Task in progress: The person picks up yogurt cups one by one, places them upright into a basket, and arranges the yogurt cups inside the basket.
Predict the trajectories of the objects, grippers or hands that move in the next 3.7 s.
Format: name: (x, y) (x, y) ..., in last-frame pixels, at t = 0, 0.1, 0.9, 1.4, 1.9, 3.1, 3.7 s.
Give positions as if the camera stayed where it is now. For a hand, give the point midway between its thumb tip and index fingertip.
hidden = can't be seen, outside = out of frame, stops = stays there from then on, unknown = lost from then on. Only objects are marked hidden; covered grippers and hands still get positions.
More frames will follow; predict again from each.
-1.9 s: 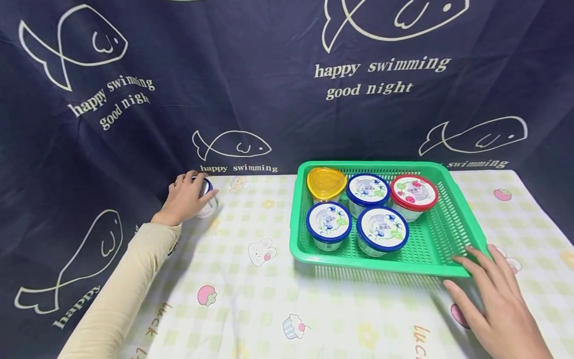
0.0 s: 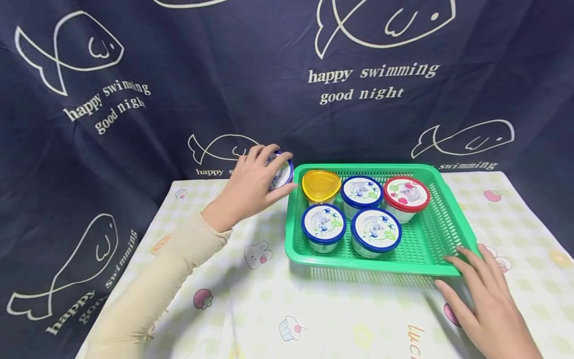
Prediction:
yogurt cup with blue-rimmed lid: (277, 174) (286, 173) (368, 184) (420, 203) (453, 216) (433, 244) (425, 242)
left hand: (299, 171) (309, 171) (393, 189) (450, 210) (484, 228) (457, 245) (415, 242)
right hand: (448, 273) (447, 273) (448, 273) (450, 273) (452, 274) (465, 268) (463, 267)

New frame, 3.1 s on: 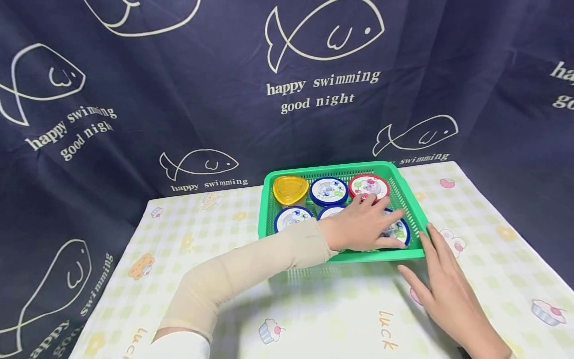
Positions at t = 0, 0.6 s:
left hand: (409, 231) (374, 233)

